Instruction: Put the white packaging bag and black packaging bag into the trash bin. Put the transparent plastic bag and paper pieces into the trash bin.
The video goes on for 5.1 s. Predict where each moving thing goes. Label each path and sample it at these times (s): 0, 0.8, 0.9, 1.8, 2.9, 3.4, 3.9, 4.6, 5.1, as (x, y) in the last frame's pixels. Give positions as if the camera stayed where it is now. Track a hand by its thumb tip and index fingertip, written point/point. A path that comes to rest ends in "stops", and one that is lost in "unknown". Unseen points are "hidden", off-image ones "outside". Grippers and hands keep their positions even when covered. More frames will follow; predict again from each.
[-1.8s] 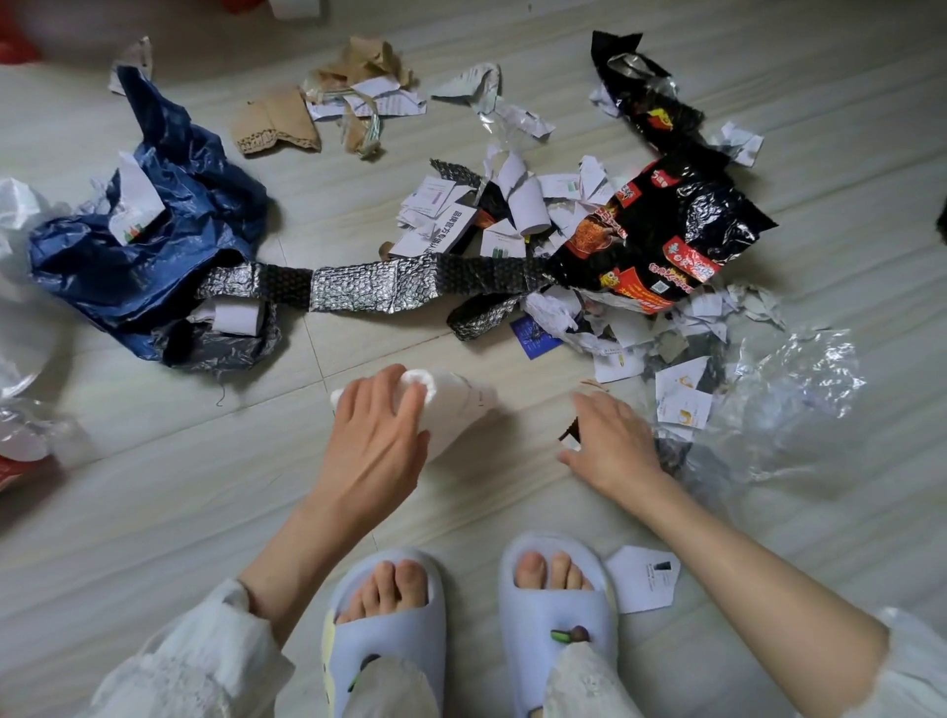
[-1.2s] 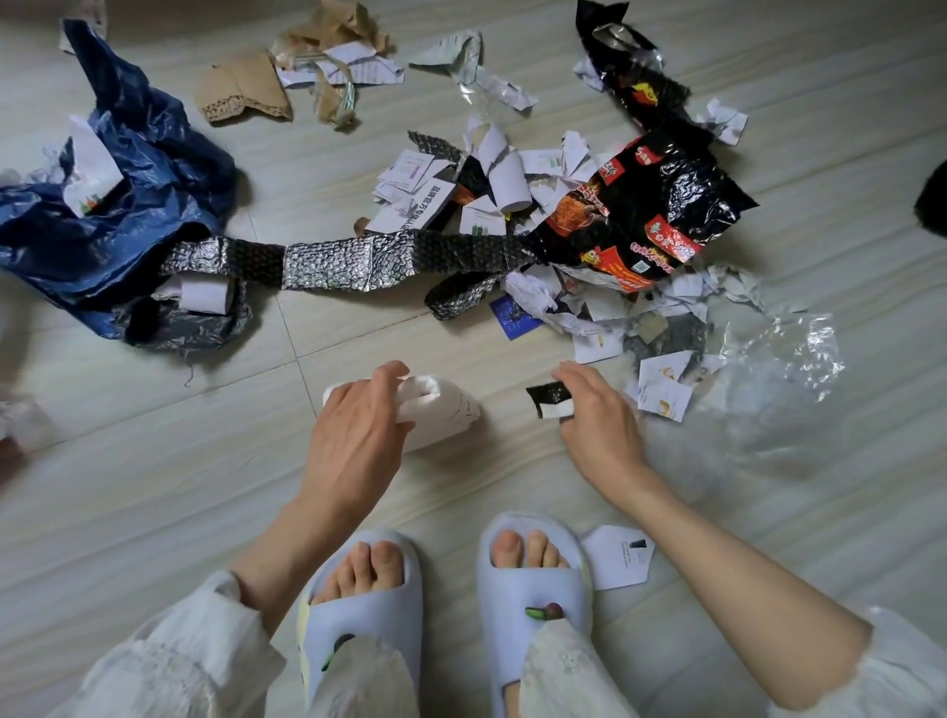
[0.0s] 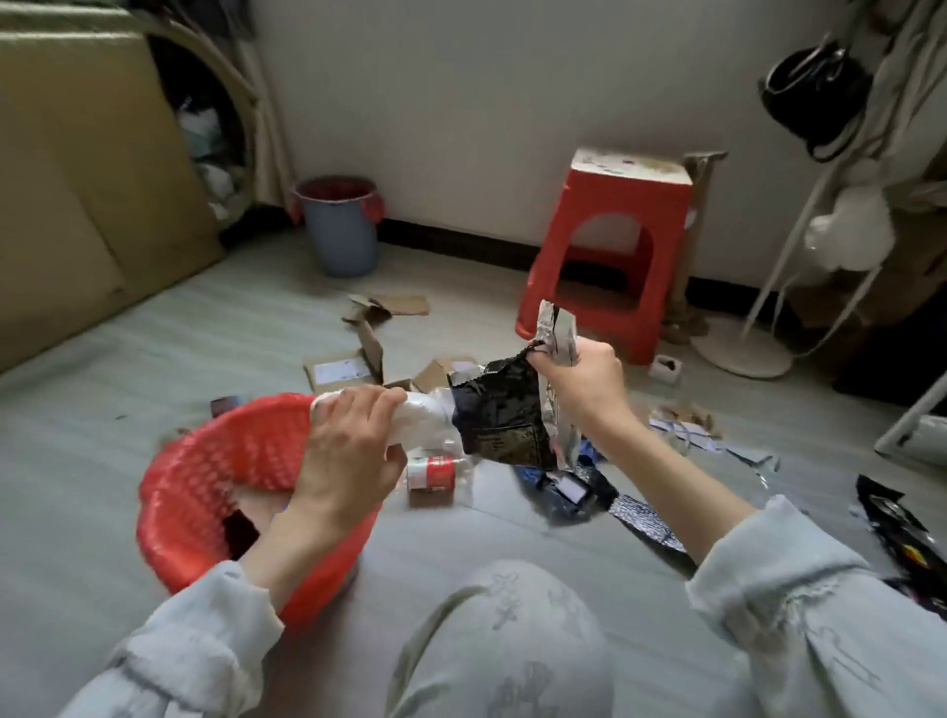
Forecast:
white packaging bag: (414, 419) (256, 503) (265, 510) (253, 505) (256, 505) (300, 447) hidden hidden hidden
black packaging bag: (511, 410) (297, 434) (295, 455) (301, 475) (301, 475) hidden hidden hidden hidden
transparent plastic bag: hidden hidden hidden hidden hidden hidden hidden outside (821, 712)
white paper pieces: outside outside outside outside outside outside outside outside (832, 713)
left hand: (389, 451)/(398, 398) (273, 538)/(274, 513) (284, 552)/(281, 531) (216, 504)/(243, 490) (294, 492)/(308, 470) (448, 425)/(466, 412) (698, 499)/(712, 497) (659, 679)/(695, 671) (722, 678)/(701, 658)
right hand: (530, 352)/(537, 374) (318, 441)/(311, 427) (335, 471)/(325, 465) (341, 499)/(337, 481) (342, 477)/(333, 437) (494, 450)/(489, 423) (791, 539)/(775, 532) outside (749, 716)/(750, 685)

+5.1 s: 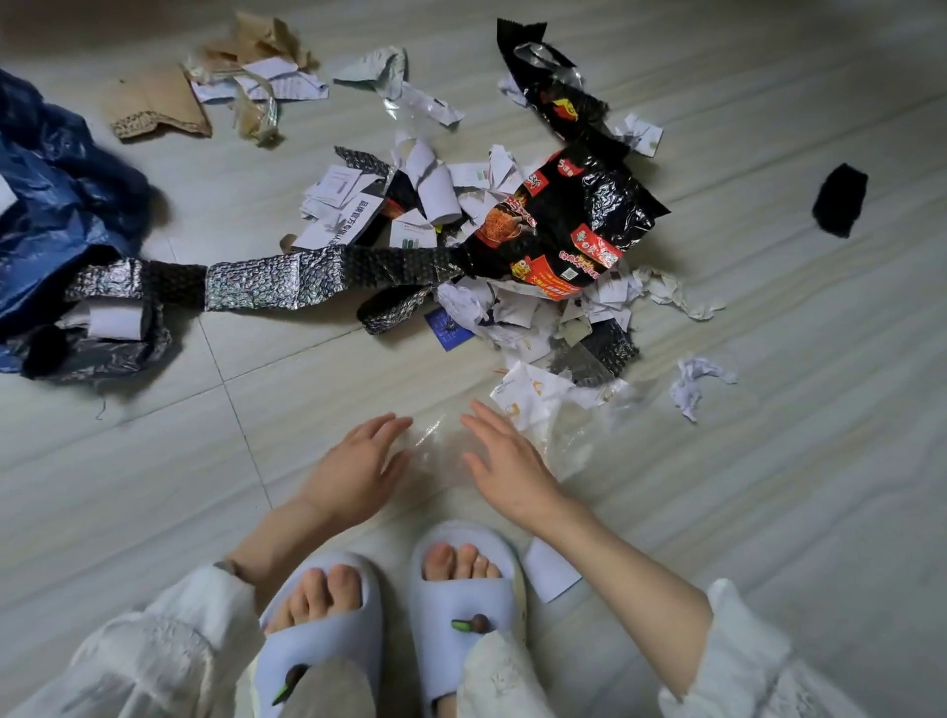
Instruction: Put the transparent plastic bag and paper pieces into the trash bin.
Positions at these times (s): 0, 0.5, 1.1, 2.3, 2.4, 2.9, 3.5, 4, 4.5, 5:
transparent plastic bag: (511, 437) (502, 450) (427, 430) (388, 377) (407, 388) (385, 445) (350, 474) (197, 397) hidden hidden
white paper pieces: (530, 397) (517, 402) (506, 337) (625, 449) (633, 434) (611, 411) (553, 434) (543, 406) outside hidden
left hand: (419, 449)/(408, 416) (434, 466)/(422, 444) (314, 384)/(305, 351) (352, 396)/(383, 338) (368, 396)/(389, 367) (348, 464)/(366, 406) (318, 444)/(335, 423) (126, 398)/(125, 371) unknown
right hand: (465, 449)/(461, 407) (513, 414)/(543, 367) (521, 337)/(520, 341) (644, 440)/(650, 427) (653, 422)/(653, 416) (626, 399)/(625, 392) (590, 425)/(589, 407) (570, 415)/(567, 395) outside unknown

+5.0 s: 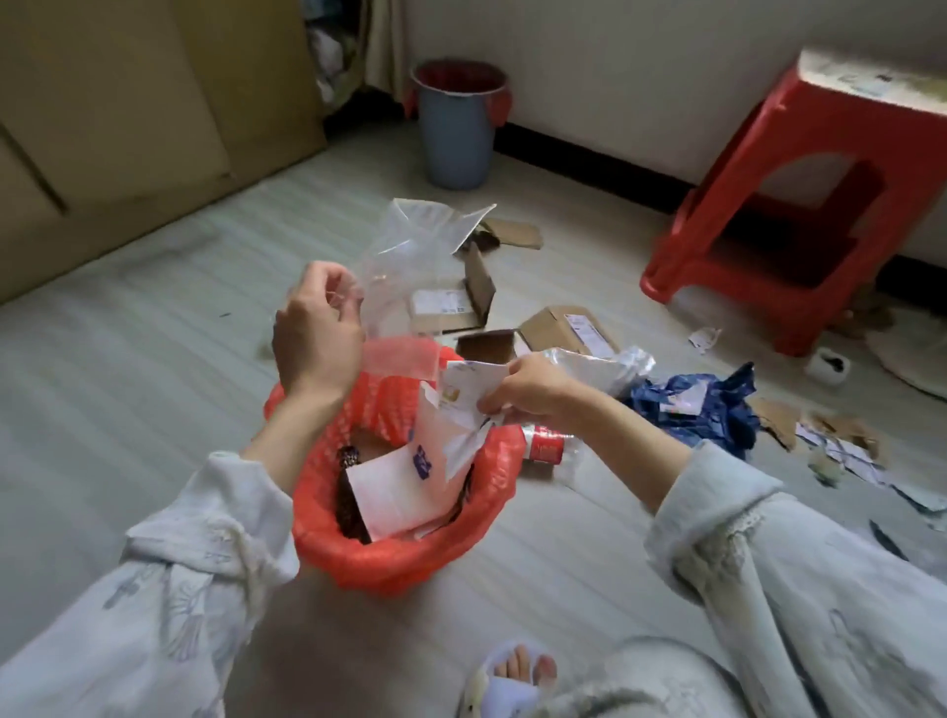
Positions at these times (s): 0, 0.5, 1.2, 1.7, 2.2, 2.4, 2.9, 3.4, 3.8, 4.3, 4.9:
transparent plastic bag: (402, 281) (398, 275) (705, 338) (728, 345) (691, 316) (711, 310) (728, 331) (686, 339) (697, 370) (689, 382) (710, 374)
white paper pieces: (468, 400) (395, 498) stops
left hand: (354, 285)/(348, 283) (350, 290)/(338, 287) (655, 310)/(694, 291) (757, 339)/(729, 293) (677, 328)/(662, 286) (712, 321)/(702, 265) (710, 358)/(690, 340) (674, 347)/(659, 349) (722, 381)/(716, 333) (699, 405)/(713, 324) (674, 334)/(680, 349)
right hand: (490, 411)/(489, 404) (478, 370)/(477, 382) (765, 328)/(750, 322) (729, 371)/(730, 332) (705, 343)/(705, 319) (713, 349)/(708, 357) (729, 354)/(713, 357) (661, 393)/(694, 309) (687, 397)/(687, 402) (697, 397)/(690, 394) (732, 346)/(700, 362)

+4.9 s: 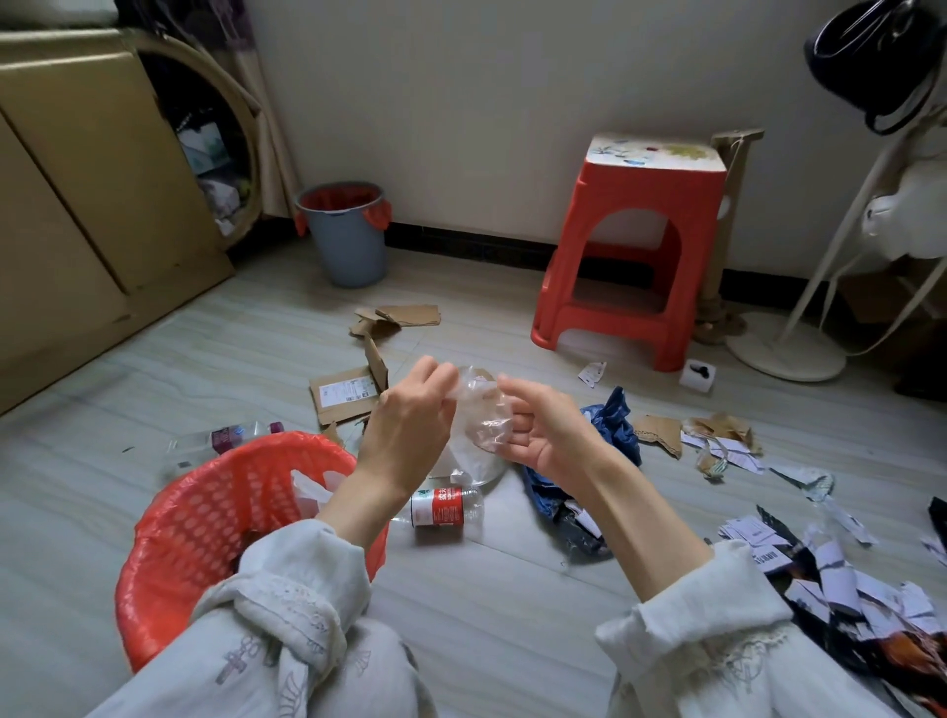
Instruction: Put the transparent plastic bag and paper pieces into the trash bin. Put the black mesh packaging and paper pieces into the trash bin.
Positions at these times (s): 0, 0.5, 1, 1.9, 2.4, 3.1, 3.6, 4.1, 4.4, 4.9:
transparent plastic bag: (478, 412) (509, 408) (416, 427) hidden hidden hidden hidden hidden hidden hidden
left hand: (444, 385)/(444, 397) (468, 399)/(491, 392) (421, 442)/(420, 410) (279, 520)/(278, 524) (302, 540)/(297, 529) (277, 550)/(298, 528) (313, 469)/(341, 431) (645, 474)/(673, 464) (667, 539)/(686, 534) (621, 603)/(644, 581)
right hand: (484, 386)/(475, 403) (503, 408)/(498, 404) (418, 429)/(414, 421) (369, 520)/(358, 462) (365, 520)/(352, 461) (353, 510)/(354, 465) (416, 487)/(414, 433) (788, 507)/(773, 473) (808, 585)/(800, 564) (739, 603)/(763, 567)

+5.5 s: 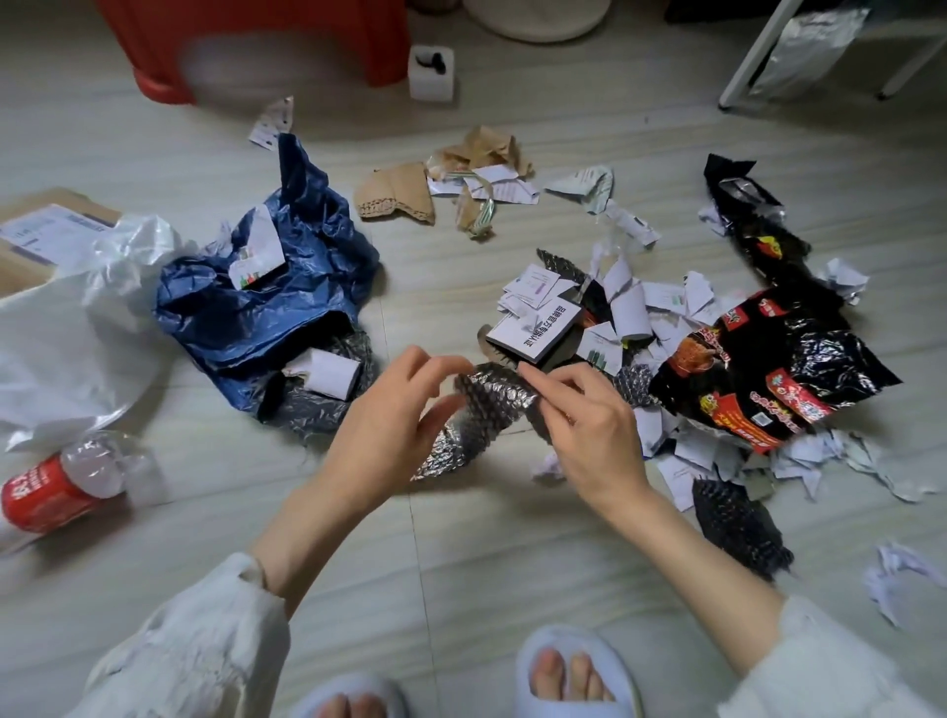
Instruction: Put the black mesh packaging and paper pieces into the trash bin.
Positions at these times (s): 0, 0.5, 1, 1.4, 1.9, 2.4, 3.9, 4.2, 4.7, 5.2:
long black mesh packaging strip: (488, 403) (462, 422) (440, 447) (409, 426) (468, 482) (452, 458) (429, 444) (434, 444) (431, 449) (419, 433)
crumpled white paper: (550, 468) (550, 468) (550, 468) (550, 468) (550, 468) (550, 468) (567, 447) (528, 498) (568, 421) (546, 430)
short black mesh packaging piece: (636, 385) (636, 385) (636, 385) (636, 385) (636, 385) (636, 385) (636, 385) (636, 385) (565, 416) (583, 480)
left hand: (470, 396)/(476, 365) (464, 415)/(449, 410) (443, 368)/(415, 398) (373, 329)/(373, 355) (412, 406)/(442, 377) (437, 439)/(428, 371) (411, 445)/(411, 439) (417, 445)/(418, 441) (414, 448)/(415, 441) (404, 436)/(399, 436)
right hand: (544, 388)/(520, 355) (496, 417)/(486, 416) (442, 448)/(458, 428) (417, 445)/(438, 441) (460, 424)/(451, 432) (467, 438)/(442, 417) (558, 442)/(591, 402) (545, 526)/(535, 493) (574, 424)/(574, 370) (559, 432)/(542, 401)

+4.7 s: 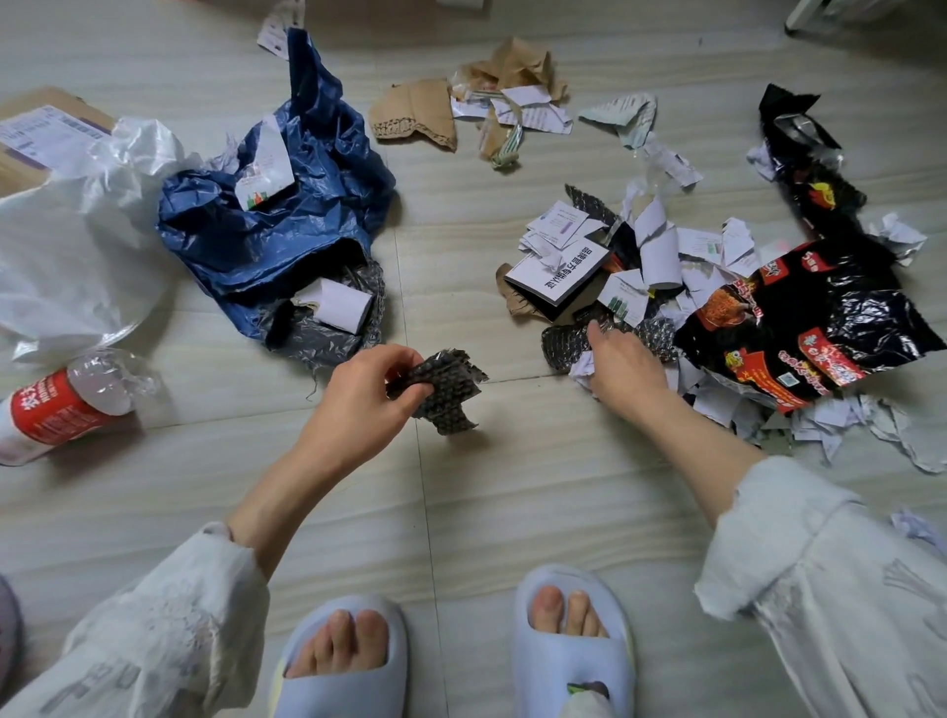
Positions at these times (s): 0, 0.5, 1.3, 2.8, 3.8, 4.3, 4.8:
long black mesh packaging strip: (442, 388) (428, 374) hidden outside outside hidden hidden
crumpled white paper: (584, 369) (564, 374) hidden outside outside outside hidden
right hand: (591, 372)/(596, 316) (577, 375)/(562, 344) unknown

